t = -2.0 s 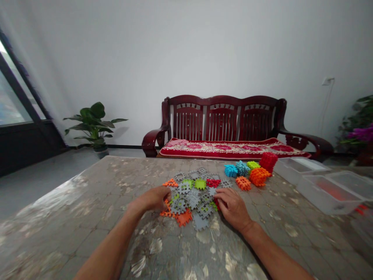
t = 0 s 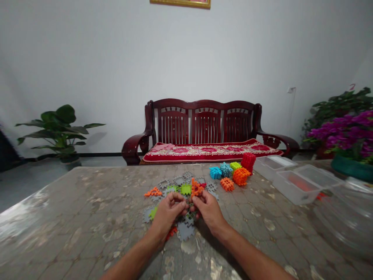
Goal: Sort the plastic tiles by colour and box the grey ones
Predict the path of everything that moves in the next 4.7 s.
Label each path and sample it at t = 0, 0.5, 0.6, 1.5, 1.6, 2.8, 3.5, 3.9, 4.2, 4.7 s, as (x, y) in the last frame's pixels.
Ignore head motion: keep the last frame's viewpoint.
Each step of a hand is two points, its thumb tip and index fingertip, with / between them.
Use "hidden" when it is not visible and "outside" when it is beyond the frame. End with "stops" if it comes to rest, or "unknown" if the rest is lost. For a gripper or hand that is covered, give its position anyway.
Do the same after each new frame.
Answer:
orange plastic tile: (196, 188) (228, 182) (228, 179) hidden hidden hidden hidden hidden hidden hidden
orange plastic tile: (153, 192) (153, 192) (153, 192) (154, 192) (155, 192) (166, 179) (195, 196) (214, 181) (228, 178) (228, 179)
left hand: (189, 201)/(181, 200) (148, 186)/(147, 184) (144, 187)/(144, 185) (150, 196)/(150, 193) (150, 196)/(149, 193) (163, 183)/(160, 185) (193, 197)/(187, 196) (166, 190)/(165, 189) (142, 192)/(144, 190) (143, 193)/(146, 192)
right hand: (193, 195)/(193, 197) (232, 182)/(232, 185) (233, 183)/(232, 184) (236, 183)/(234, 181) (234, 183)/(232, 181) (212, 194)/(207, 193) (202, 195)/(199, 195) (220, 183)/(218, 185) (235, 179)/(235, 180) (235, 182)/(235, 183)

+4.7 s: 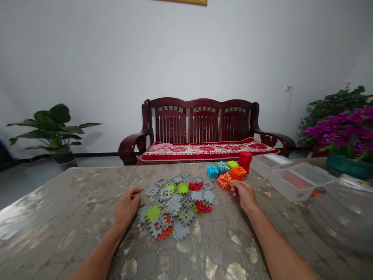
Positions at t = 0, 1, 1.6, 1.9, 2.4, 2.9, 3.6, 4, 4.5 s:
short stack of orange tiles: (224, 182) (224, 181) (216, 179) stops
tall stack of orange tiles: (238, 173) (238, 173) (238, 173) (238, 173) (238, 173) (238, 173) (238, 174) (232, 175) (229, 173)
right hand: (232, 181)/(232, 182) (222, 186)/(228, 176) (216, 183)/(222, 178) (215, 181)/(220, 176) (214, 182)/(218, 177) (239, 188)/(243, 181) (234, 181)/(244, 175) (229, 181)/(237, 176) (226, 180)/(234, 174)

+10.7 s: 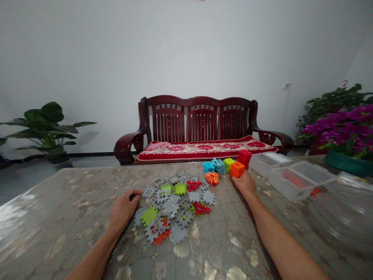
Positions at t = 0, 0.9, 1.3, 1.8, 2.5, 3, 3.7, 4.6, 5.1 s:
left hand: (137, 195)/(141, 194) (144, 197)/(146, 192) (169, 231)/(164, 202) (152, 210)/(157, 206) (142, 206)/(142, 192) (143, 206)/(145, 193) (140, 205)/(143, 196) (141, 201)/(138, 193) (137, 202)/(137, 192)
right hand: (233, 176)/(240, 172) (242, 185)/(240, 178) (213, 193)/(211, 184) (207, 199)/(204, 194) (209, 187)/(202, 181) (210, 189)/(201, 183) (219, 179)/(215, 174) (210, 189)/(206, 187) (217, 205)/(210, 190)

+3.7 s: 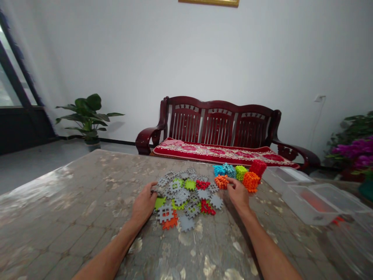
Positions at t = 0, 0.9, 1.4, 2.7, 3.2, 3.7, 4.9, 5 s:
short stack of orange tiles: (221, 182) (222, 182) (222, 182) (222, 182) (222, 182) (221, 181) (233, 182) (233, 182)
grey plastic tile: (216, 201) (216, 201) (219, 201) (238, 196) (241, 197) (244, 198) stops
right hand: (229, 184)/(225, 179) (218, 192)/(214, 188) (223, 208)/(218, 192) (238, 199)/(238, 189) (230, 189)/(232, 180) (222, 183)/(226, 174) (233, 184)/(237, 177) (233, 185)/(237, 175)

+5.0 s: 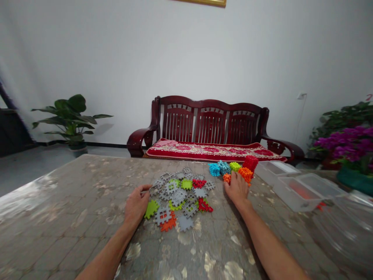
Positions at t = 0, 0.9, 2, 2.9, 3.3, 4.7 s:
grey plastic tile: (239, 193) (239, 193) (219, 184) stops
grey plastic tile: (199, 192) (199, 192) (199, 192) (199, 192) (193, 195) (215, 180)
right hand: (228, 181)/(232, 171) (219, 182)/(219, 177) (225, 191)/(217, 186) (203, 197)/(198, 191) (194, 199)/(194, 189) (217, 182)/(221, 174)

